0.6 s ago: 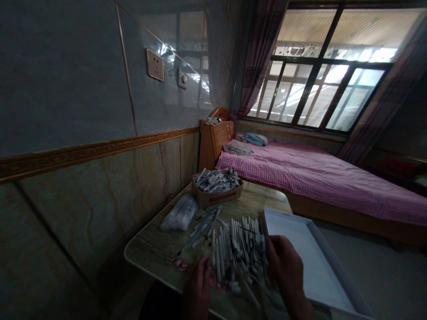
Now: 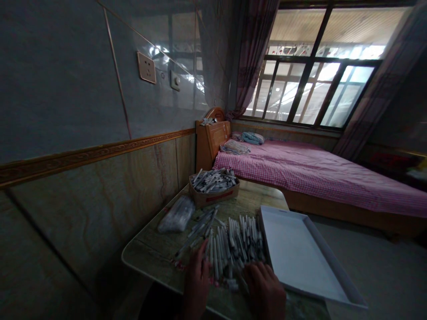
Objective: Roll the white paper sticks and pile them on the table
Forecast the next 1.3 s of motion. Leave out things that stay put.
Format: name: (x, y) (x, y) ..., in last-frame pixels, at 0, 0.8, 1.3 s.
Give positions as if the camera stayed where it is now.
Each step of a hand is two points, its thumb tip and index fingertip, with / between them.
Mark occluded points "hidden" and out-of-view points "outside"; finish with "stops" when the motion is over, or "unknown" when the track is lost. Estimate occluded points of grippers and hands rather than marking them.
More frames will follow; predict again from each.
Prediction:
pile of white pen-like sticks: (235, 247) (238, 246) (243, 240)
left hand: (204, 256)/(207, 242) (227, 291)/(220, 250) (241, 290)/(235, 246)
right hand: (247, 270)/(246, 272) (262, 300)/(269, 267) (255, 285)/(260, 268)

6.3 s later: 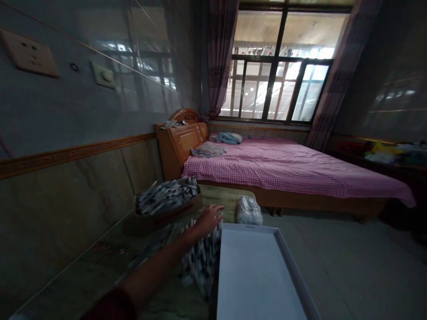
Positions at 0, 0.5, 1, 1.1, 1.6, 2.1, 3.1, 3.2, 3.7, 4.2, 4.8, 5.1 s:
white pen barrel: hidden hidden hidden hidden (127, 275) (148, 301) (139, 295) stops
left hand: (221, 217)/(224, 209) (131, 269)/(140, 255) (130, 290)/(135, 281) (129, 289)/(135, 282) (138, 283)/(141, 285) (151, 304)/(159, 296) (140, 296)/(148, 291) stops

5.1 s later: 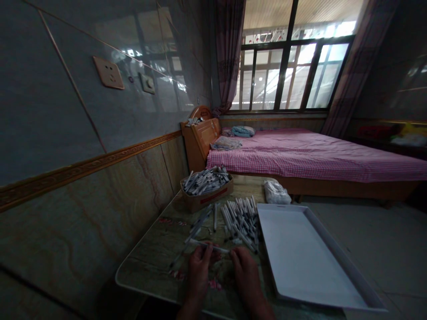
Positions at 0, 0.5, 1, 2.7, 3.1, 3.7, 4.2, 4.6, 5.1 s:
white pen barrel: (209, 246) (209, 246) (203, 246) (199, 247) (209, 249) (222, 257) (216, 276) (218, 257) (213, 255)
thin dark pen refill: hidden hidden (224, 249) hidden (235, 256) stops
left hand: (212, 244)/(211, 245) (212, 244)/(211, 246) (207, 243)/(207, 247) (200, 241)/(202, 246) (214, 244)/(213, 244) (219, 260)/(225, 257) (216, 282)/(210, 283) (210, 251)/(210, 236) (212, 243)/(214, 242)

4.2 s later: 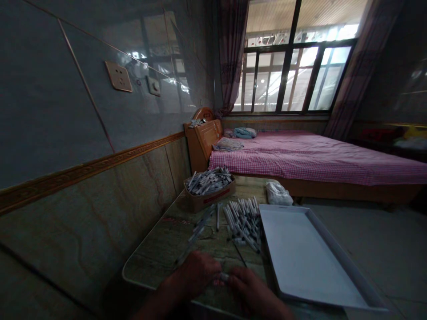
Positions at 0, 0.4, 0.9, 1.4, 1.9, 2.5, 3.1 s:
white pen barrel: (219, 274) (221, 255) (217, 253) (215, 249) (218, 246) stops
left hand: (219, 279)/(213, 281) (213, 249)/(213, 235) (216, 241)/(218, 241) (216, 233)/(215, 241) (218, 235)/(221, 235) (219, 236)/(220, 242) (218, 234)/(219, 240)
right hand: (225, 279)/(231, 293) (233, 268)/(230, 280) (220, 265)/(219, 280) (221, 263)/(217, 253) (222, 258)/(224, 276) (222, 263)/(222, 265) (222, 258)/(221, 274)

